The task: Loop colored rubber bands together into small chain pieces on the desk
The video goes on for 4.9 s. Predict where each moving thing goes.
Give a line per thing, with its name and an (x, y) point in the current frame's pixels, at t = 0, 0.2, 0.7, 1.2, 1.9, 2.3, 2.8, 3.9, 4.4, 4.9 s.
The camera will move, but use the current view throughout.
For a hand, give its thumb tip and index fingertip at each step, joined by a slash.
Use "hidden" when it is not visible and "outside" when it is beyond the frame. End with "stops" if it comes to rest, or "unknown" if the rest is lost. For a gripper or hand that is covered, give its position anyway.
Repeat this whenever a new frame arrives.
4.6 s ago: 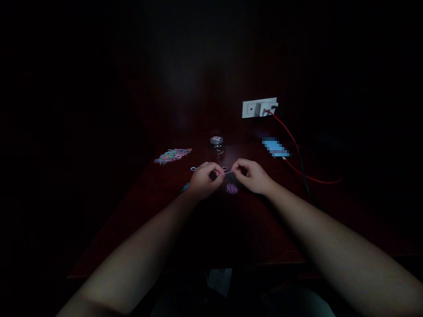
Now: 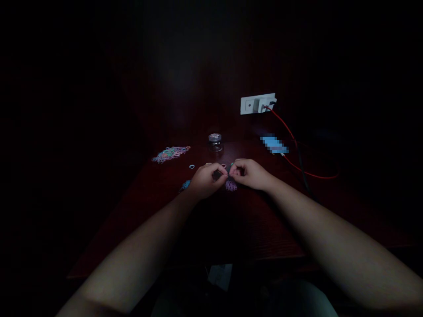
thin pale rubber band: (229, 174) (229, 175) (227, 185) (226, 180) (223, 177) (226, 186) hidden hidden hidden hidden
left hand: (225, 176)/(226, 175) (226, 178)/(227, 177) (226, 184)/(227, 184) (226, 180)/(225, 180) (221, 179)/(223, 178) (225, 187)/(227, 186) (218, 172)/(217, 174) unknown
right hand: (233, 176)/(230, 176) (233, 177)/(231, 178) (238, 176)/(236, 178) (239, 180)/(235, 179) (240, 172)/(236, 174) (238, 175)/(235, 176) (238, 174)/(235, 176) (241, 168)/(238, 169) (273, 142)/(268, 141) (271, 142)/(265, 142)

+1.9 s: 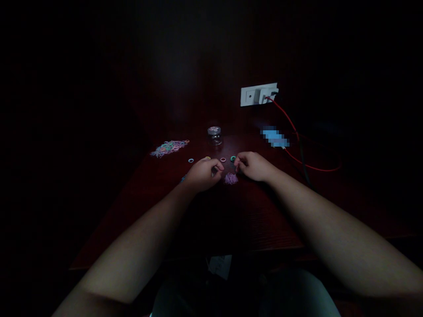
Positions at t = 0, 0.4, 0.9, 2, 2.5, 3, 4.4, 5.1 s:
thin pale rubber band: (223, 171) (226, 180) hidden hidden hidden hidden hidden hidden
small pink hair tie: hidden hidden hidden hidden hidden (173, 147) (193, 146) (224, 160)
left hand: (221, 173)/(223, 172) (225, 181)/(227, 180) (218, 166)/(217, 168) unknown
right hand: (240, 166)/(236, 168) (239, 169)/(236, 170) (238, 168)/(235, 170) (241, 162)/(238, 163) (275, 134)/(269, 133) (272, 135)/(266, 135) (246, 149)/(244, 148) (235, 158)/(235, 160)

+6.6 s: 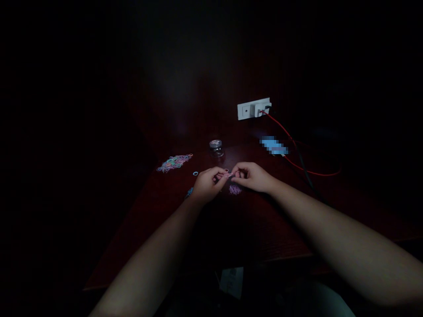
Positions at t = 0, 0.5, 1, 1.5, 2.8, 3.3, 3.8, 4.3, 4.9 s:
small pink hair tie: (231, 175) (230, 176) (230, 177) (230, 177) (230, 173) (230, 176) (230, 176) (235, 169) (225, 168)
left hand: (229, 177)/(229, 175) (229, 177)/(229, 175) (228, 176)/(229, 176) (227, 177)/(229, 177) (227, 175)/(227, 175) (229, 178)/(229, 176) (229, 179)/(229, 178) (223, 174)/(226, 173) (204, 163)/(206, 163)
right hand: (231, 180)/(232, 177) (232, 177)/(231, 175) (232, 178)/(231, 176) (231, 177)/(233, 178) (233, 174)/(236, 176) (232, 176)/(235, 177) (232, 176)/(233, 177) (236, 166)/(238, 169) (226, 163)/(228, 161)

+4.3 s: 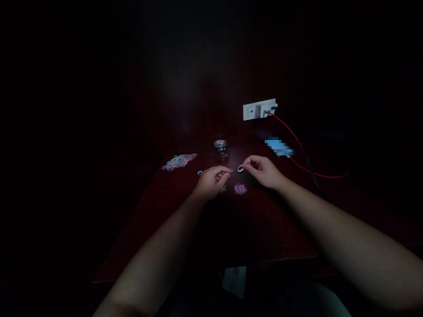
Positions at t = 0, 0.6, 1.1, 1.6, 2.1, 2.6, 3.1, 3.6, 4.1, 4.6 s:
small pink hair tie: (241, 169) (230, 169) (230, 171) stops
left hand: (229, 174)/(231, 173) (209, 163)/(212, 163) (212, 164)/(215, 164) (216, 167)/(219, 166) (218, 170)/(221, 168) (213, 166)/(216, 166) (191, 160)/(198, 161) (179, 175)/(185, 176) (185, 176)/(190, 178) (187, 176)/(188, 173)
right hand: (242, 166)/(243, 169) (231, 163)/(233, 162) (232, 168)/(234, 167) (247, 165)/(241, 163) (244, 169)/(239, 168) (257, 169)/(252, 162) (258, 166)/(257, 164) (270, 160)/(267, 160) (267, 161)/(268, 163) (264, 162)/(263, 163)

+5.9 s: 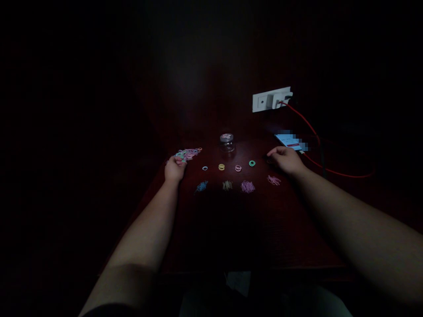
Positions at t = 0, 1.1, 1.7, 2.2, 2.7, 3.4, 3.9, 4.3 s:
thin colored rubber band: hidden (180, 160) (183, 162) (189, 160) (236, 167) (241, 170) (235, 180) (231, 186)
left hand: (185, 163)/(182, 161) (181, 162)/(181, 158) (184, 162)/(182, 159) (189, 158)/(186, 152) (236, 166)/(230, 154) (240, 173)/(238, 159) (225, 180)/(238, 182) (224, 182)/(234, 186)
right hand: (271, 156)/(268, 156) (271, 156)/(267, 156) (270, 157)/(267, 156) (271, 155)/(268, 155) (254, 170)/(241, 161) (242, 171)/(242, 171) stops

